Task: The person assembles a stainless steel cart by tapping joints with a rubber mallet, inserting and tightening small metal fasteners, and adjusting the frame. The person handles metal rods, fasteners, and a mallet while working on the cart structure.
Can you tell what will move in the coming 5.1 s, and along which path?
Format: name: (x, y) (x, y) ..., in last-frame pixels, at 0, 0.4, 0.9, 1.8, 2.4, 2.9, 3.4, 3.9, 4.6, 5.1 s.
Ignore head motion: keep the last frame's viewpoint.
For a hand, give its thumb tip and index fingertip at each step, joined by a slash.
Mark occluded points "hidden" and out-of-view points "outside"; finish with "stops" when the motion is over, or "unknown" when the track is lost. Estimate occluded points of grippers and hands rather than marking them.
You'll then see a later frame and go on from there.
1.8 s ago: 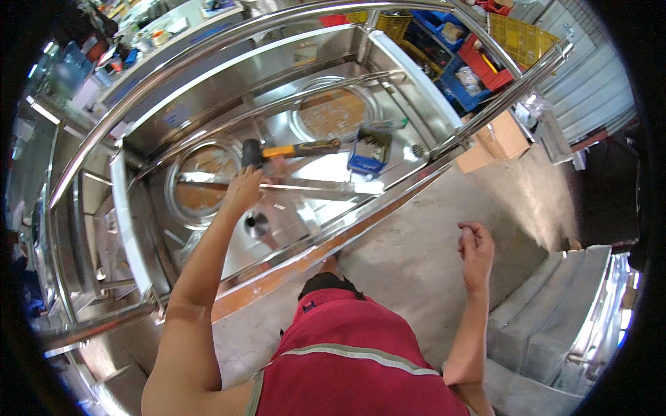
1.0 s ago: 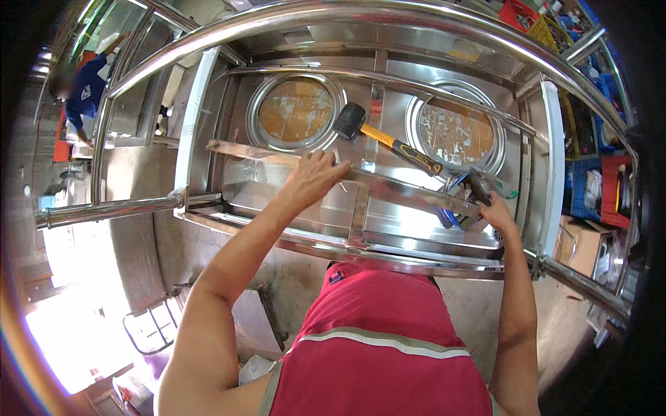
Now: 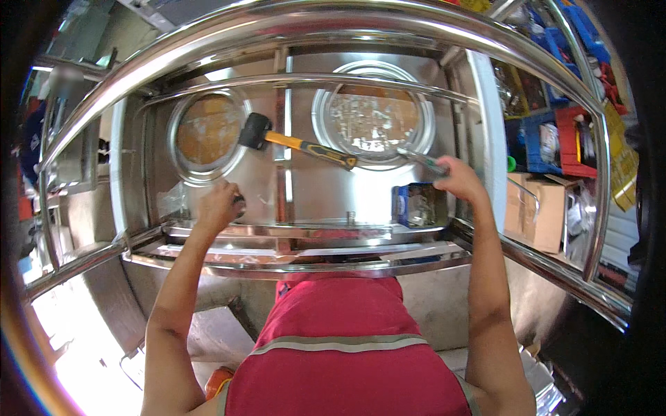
rubber mallet with yellow and black handle: (289, 142) (289, 142) (284, 144) (198, 204) stops
green utility knife: (425, 161) (415, 157) (398, 151) (336, 188) (346, 190) stops
long thin steel rod: (302, 79) (302, 79) (302, 79) (302, 79) (298, 80) (288, 88) (297, 97) (284, 99) (287, 120) (277, 124)
left hand: (241, 207)/(235, 194) (276, 188)/(275, 171) (303, 154)/(311, 143) (211, 210)/(212, 193) (229, 89)/(238, 77) (221, 97)/(227, 87) (223, 103)/(230, 101) (233, 108)/(237, 97) (238, 130)/(237, 117) (176, 133)/(173, 137)
right hand: (437, 184)/(439, 165) (426, 168)/(424, 152) (404, 163)/(408, 147) (345, 193)/(351, 175) (390, 231)/(395, 226) (418, 202)/(421, 199) (467, 104)/(459, 109) (471, 108)/(459, 109) (478, 119)/(469, 123) (479, 119)/(470, 124)

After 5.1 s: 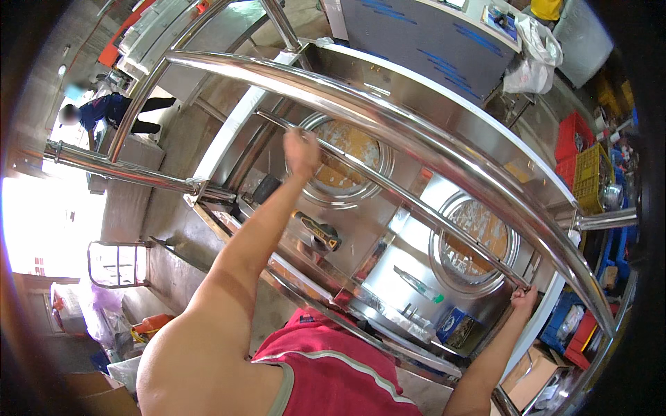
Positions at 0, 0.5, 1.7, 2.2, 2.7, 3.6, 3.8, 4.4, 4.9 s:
left hand: (313, 135)/(306, 134) (278, 111)/(265, 120) (260, 107)/(272, 113) (256, 112)/(265, 115) (258, 110)/(266, 113) (251, 112)/(260, 116) (251, 114)/(260, 117) (250, 119)/(259, 122) (255, 112)/(264, 115)

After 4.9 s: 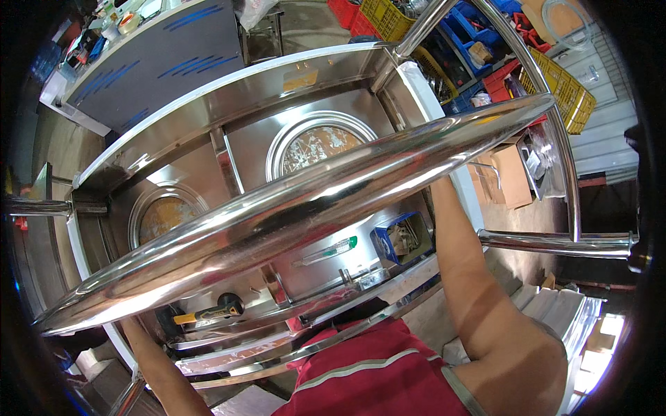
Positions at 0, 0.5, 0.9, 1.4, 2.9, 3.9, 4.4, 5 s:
long thin steel rod: hidden hidden hidden (246, 190) (263, 198) stops
small flat metal bracket: hidden hidden hidden hidden hidden (359, 241) (301, 260) (309, 268)
left hand: (105, 276)/(112, 269) (102, 272)/(110, 266) (104, 270)/(113, 263) (105, 274)/(109, 274) (387, 246)/(387, 234) (352, 245)/(345, 246) (298, 259)/(287, 258) (384, 250)/(381, 242)
right hand: (413, 137)/(409, 142) (411, 134)/(408, 141) (412, 130)/(411, 141) (430, 209)/(427, 202) (454, 259)/(447, 255) (386, 234)/(385, 234) (391, 234)/(391, 235) (447, 239)/(447, 233)

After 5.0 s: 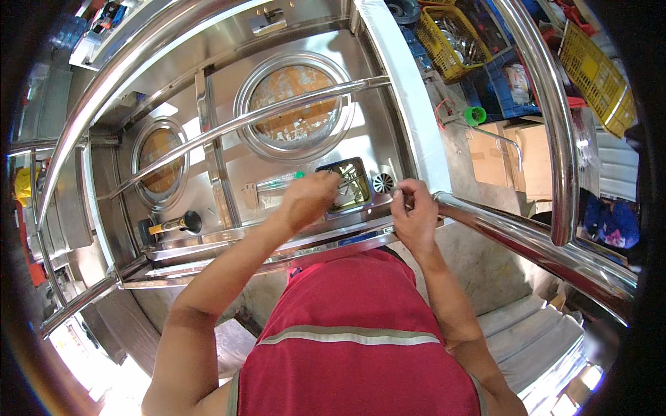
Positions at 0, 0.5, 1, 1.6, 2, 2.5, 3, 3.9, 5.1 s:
small metal latch plate: hidden hidden (327, 177) (293, 176) (290, 168) (313, 180) hidden hidden hidden
metal bolt: hidden (390, 168) (390, 173) (395, 175) (395, 175) (393, 174) (391, 173) (388, 173) (377, 173)
left hand: (329, 191)/(329, 183) (341, 185)/(339, 185) (318, 178)/(317, 168) (287, 172)/(290, 165) (283, 167)/(287, 158) (307, 180)/(306, 169) (332, 182)/(326, 179) (336, 186)/(333, 188) (322, 190)/(319, 189)

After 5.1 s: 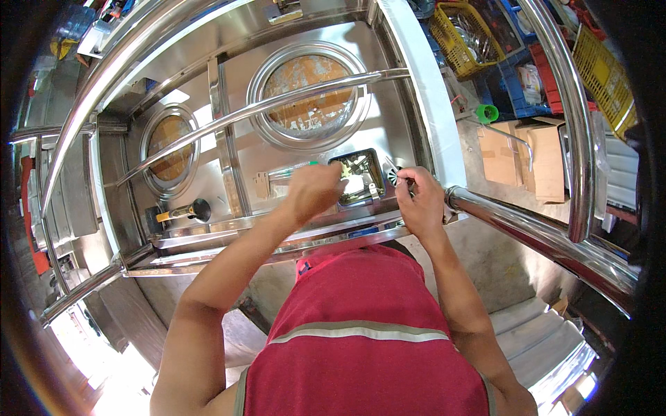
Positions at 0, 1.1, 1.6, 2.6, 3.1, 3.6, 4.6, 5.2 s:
metal bolt: (393, 165) hidden hidden hidden hidden (348, 169) (429, 243) (512, 246)
left hand: (336, 181)/(333, 179) (285, 192)/(273, 192) (286, 190)/(276, 191) (272, 172)/(263, 176) (309, 167)/(303, 167) (335, 165)/(337, 152) (422, 250)/(422, 238) (511, 253)/(509, 244)
right hand: (401, 182)/(402, 175) (344, 188)/(344, 185) (352, 175)/(354, 175) (347, 167)/(354, 167) (367, 157)/(367, 167) (363, 169)/(363, 178) (436, 252)/(434, 243) (507, 253)/(514, 244)

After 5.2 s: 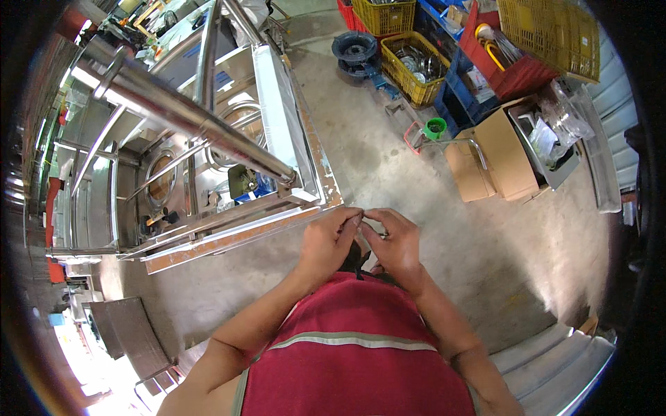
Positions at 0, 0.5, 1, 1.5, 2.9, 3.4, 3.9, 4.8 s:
metal bolt: (362, 214) (375, 150) (341, 111) (303, 117) (288, 106) (293, 121) (287, 108) (302, 111)
left hand: (356, 220)/(357, 212) (372, 146)/(370, 148) (302, 101)/(294, 86) (247, 118)/(251, 125) (273, 128)/(277, 134) (264, 132)/(265, 141) (236, 83)/(226, 91) (278, 92)/(277, 89)
right hand: (363, 224)/(366, 211) (373, 158)/(376, 154) (343, 108)/(343, 113) (305, 114)/(302, 114) (289, 104)/(290, 104) (296, 116)/(292, 118) (285, 109)/(284, 112) (305, 111)/(307, 111)

